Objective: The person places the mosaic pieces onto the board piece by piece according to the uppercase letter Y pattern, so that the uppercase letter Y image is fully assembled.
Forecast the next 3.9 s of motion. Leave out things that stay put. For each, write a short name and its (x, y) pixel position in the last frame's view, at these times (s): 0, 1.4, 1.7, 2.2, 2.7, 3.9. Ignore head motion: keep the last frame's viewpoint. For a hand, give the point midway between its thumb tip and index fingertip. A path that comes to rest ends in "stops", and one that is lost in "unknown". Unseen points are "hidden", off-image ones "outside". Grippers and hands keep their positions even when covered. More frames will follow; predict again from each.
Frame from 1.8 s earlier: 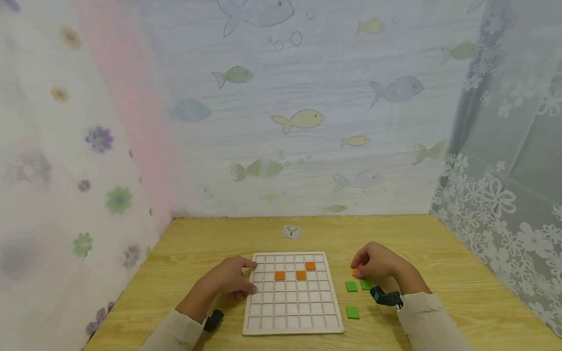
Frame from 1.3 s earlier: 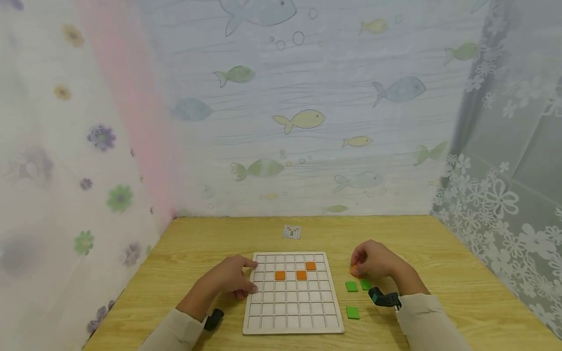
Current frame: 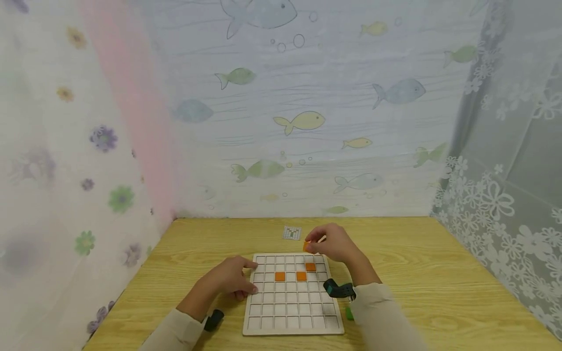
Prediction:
orange square tile: (307, 247) (274, 264) (272, 267) stops
right hand: (302, 245) (271, 260) (270, 264) stops

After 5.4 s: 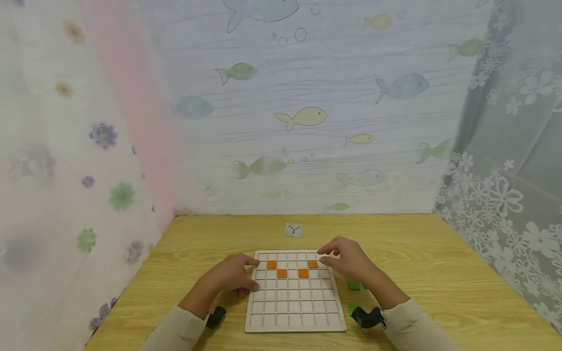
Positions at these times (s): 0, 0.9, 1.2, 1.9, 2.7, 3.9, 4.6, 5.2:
green square tile: (368, 284) (368, 284) (368, 284) (368, 283) (366, 279) (338, 264) (318, 266) (308, 271)
right hand: (317, 257) (356, 268) (364, 275) (369, 284) (366, 280) (339, 266) (318, 269) (308, 273)

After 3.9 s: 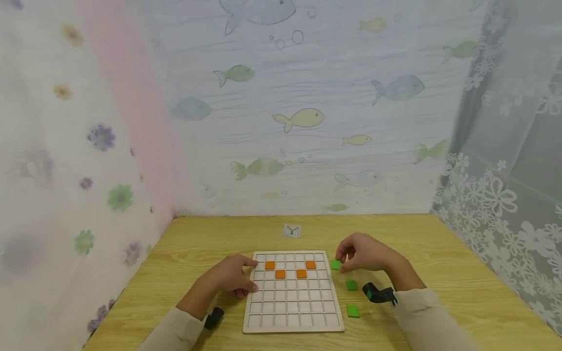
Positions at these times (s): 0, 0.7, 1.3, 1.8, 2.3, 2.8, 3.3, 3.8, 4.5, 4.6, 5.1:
green square tile: (335, 264) (316, 267) (306, 271) (300, 277) (295, 283) stops
right hand: (336, 266) (316, 269) (306, 274) (299, 280) (295, 284) (293, 286) (291, 286) (291, 286) (291, 286) (291, 286) (292, 279)

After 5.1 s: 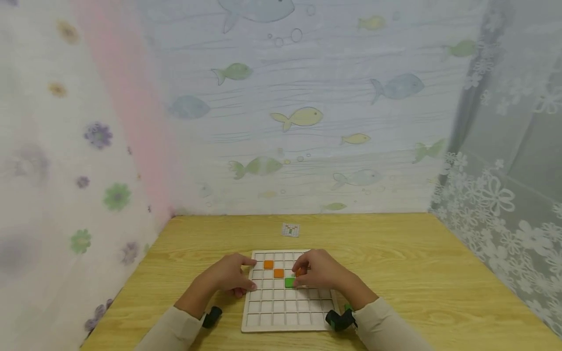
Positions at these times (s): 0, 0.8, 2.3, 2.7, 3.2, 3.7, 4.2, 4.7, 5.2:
green square tile: (350, 284) (350, 284) (348, 284) (348, 282) (345, 278) (342, 275) (336, 272) (318, 269) (304, 276)
right hand: (290, 278) (321, 265) (344, 284) (344, 282) (343, 276) (340, 271) (333, 269) (315, 267) (302, 272)

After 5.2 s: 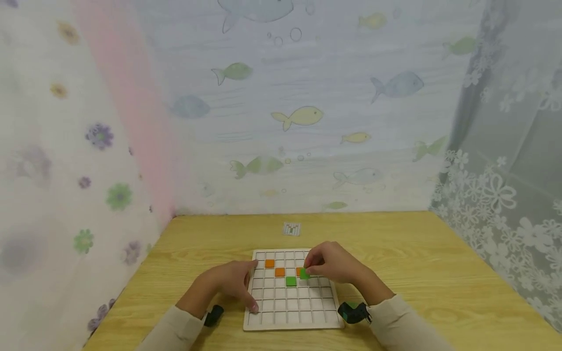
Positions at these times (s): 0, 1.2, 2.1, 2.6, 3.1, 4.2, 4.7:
green square tile: (305, 274) (293, 284) stops
right hand: (303, 271) (291, 281) (291, 281) (292, 286) (291, 285) (293, 281) (300, 275)

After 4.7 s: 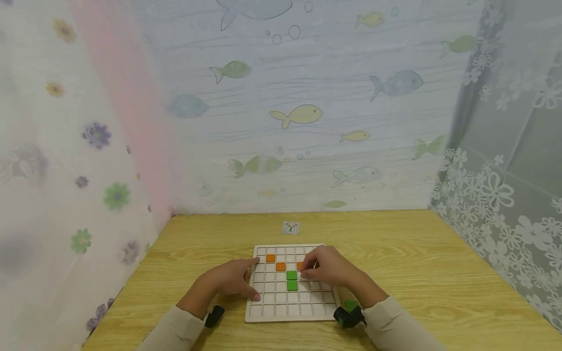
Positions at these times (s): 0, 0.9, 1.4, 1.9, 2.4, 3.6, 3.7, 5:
green square tile: (350, 305) (350, 305) (350, 305) (350, 305) (350, 305) (346, 295) (346, 295) (332, 279)
right hand: (299, 274) (322, 262) (340, 271) (343, 290) (346, 299) (343, 296) (343, 296) (328, 277)

